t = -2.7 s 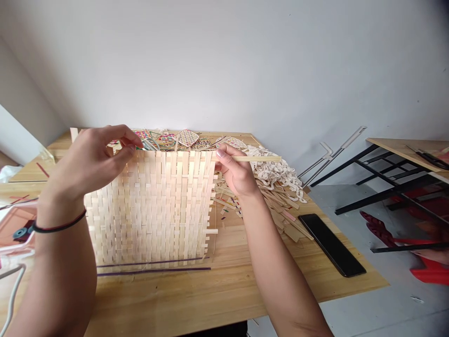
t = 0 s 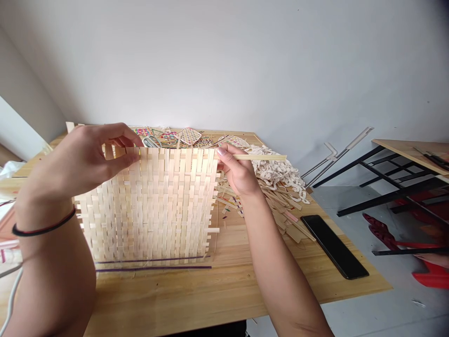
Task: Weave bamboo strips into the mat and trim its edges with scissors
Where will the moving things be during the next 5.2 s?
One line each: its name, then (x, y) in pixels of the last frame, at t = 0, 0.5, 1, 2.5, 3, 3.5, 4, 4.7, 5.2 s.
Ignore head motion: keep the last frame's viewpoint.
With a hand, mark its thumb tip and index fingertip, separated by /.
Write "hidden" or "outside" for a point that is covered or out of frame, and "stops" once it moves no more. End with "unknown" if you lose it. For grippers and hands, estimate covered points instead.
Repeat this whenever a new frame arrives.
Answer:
left hand: (140, 154)/(141, 150) (141, 155)/(141, 151) (141, 151)/(140, 149) (137, 150)/(143, 151) (138, 150)/(141, 150) (133, 147)/(139, 150) (131, 149)/(133, 149) (134, 151)/(132, 148) (131, 151)/(130, 153)
right hand: (217, 148)/(220, 163) (216, 149)/(221, 163) (216, 148)/(222, 163) (215, 147)/(220, 163) (215, 147)/(220, 162) (214, 147)/(217, 162) (222, 146)/(222, 158) (227, 146)/(229, 157) (220, 146)/(223, 157)

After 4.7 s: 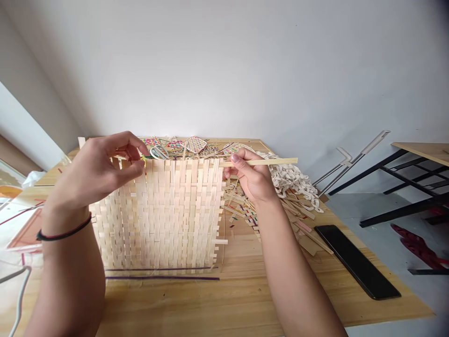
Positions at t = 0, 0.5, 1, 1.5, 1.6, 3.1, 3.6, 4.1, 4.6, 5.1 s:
long pale bamboo strip: (246, 163) (241, 163) (238, 162) (232, 162) (230, 162) (233, 161) (230, 163) (230, 164) stops
left hand: (145, 163)/(143, 160) (143, 163)/(141, 164) (144, 162)/(142, 164) (148, 162)/(145, 164) (147, 162)/(145, 164) (138, 158)/(141, 162) (131, 161)/(142, 160) (132, 160)/(140, 162) (128, 161)/(138, 160) (126, 160)/(133, 159)
right hand: (231, 157)/(234, 167) (225, 157)/(228, 166) (227, 155)/(231, 164) (223, 155)/(226, 164) (222, 156)/(225, 164) (220, 155)/(225, 167) (220, 157)/(224, 167) (218, 158)/(225, 169) (226, 157)/(227, 168) (224, 157)/(231, 170)

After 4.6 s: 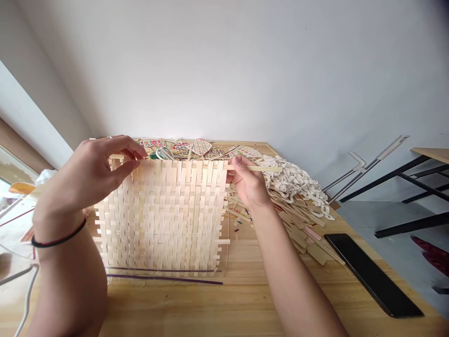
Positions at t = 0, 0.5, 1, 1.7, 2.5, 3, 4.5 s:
woven bamboo mat: (161, 216) (160, 216) (159, 216) (159, 216) (160, 216) (154, 214) (152, 219)
left hand: (135, 160)/(145, 160) (134, 160)/(141, 159) (134, 152)/(138, 152) (135, 153)/(139, 155) (129, 162)/(140, 163) (117, 167)/(126, 174) (111, 169)/(123, 174)
right hand: (232, 159)/(232, 170) (230, 159)/(236, 172) (228, 159)/(233, 172) (225, 161)/(232, 172) (225, 161)/(232, 172) (228, 160)/(236, 172) (238, 163)/(246, 177)

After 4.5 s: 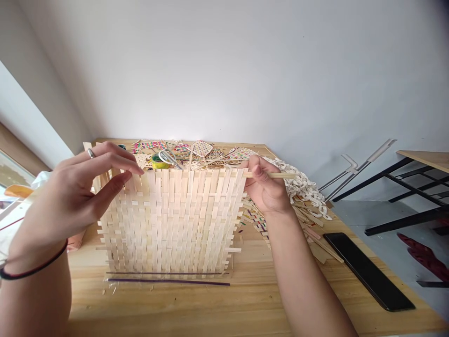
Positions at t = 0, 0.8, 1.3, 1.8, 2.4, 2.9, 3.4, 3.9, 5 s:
long pale bamboo strip: (249, 175) (241, 175) (241, 175) (241, 176) (239, 176) (238, 175) (238, 174) (235, 172) (233, 172)
left hand: (128, 173)/(140, 178) (131, 171)/(140, 174) (130, 171)/(139, 171) (120, 165)/(135, 165) (120, 163)/(134, 162) (129, 167)/(138, 161) (125, 170)/(135, 168) (124, 171)/(135, 171) (122, 174)/(132, 179)
right hand: (251, 167)/(255, 180) (247, 169)/(254, 180) (246, 169)/(253, 180) (245, 170)/(252, 180) (244, 170)/(252, 182) (244, 169)/(250, 181) (242, 170)/(248, 180) (236, 168)/(243, 178) (237, 166)/(243, 178)

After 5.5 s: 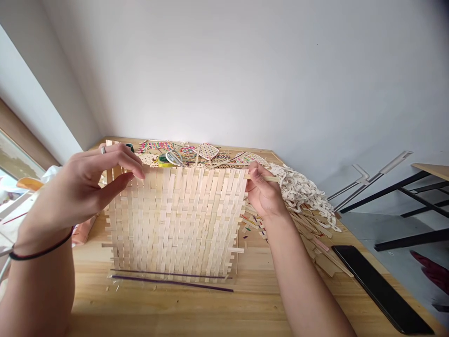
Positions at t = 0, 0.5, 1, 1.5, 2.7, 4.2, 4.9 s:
long pale bamboo strip: (241, 177) (240, 177) (241, 178) (241, 179) (239, 178) (228, 178) (227, 177)
left hand: (130, 173)/(141, 179) (130, 172)/(143, 179) (134, 166)/(142, 167) (135, 166)/(144, 164) (134, 162)/(139, 164) (127, 162)/(133, 166) (124, 162)/(132, 166)
right hand: (250, 169)/(253, 181) (245, 171)/(252, 184) (247, 172)/(254, 185) (248, 172)/(254, 184) (244, 171)/(252, 184) (259, 162)/(251, 187) (256, 163)/(249, 186)

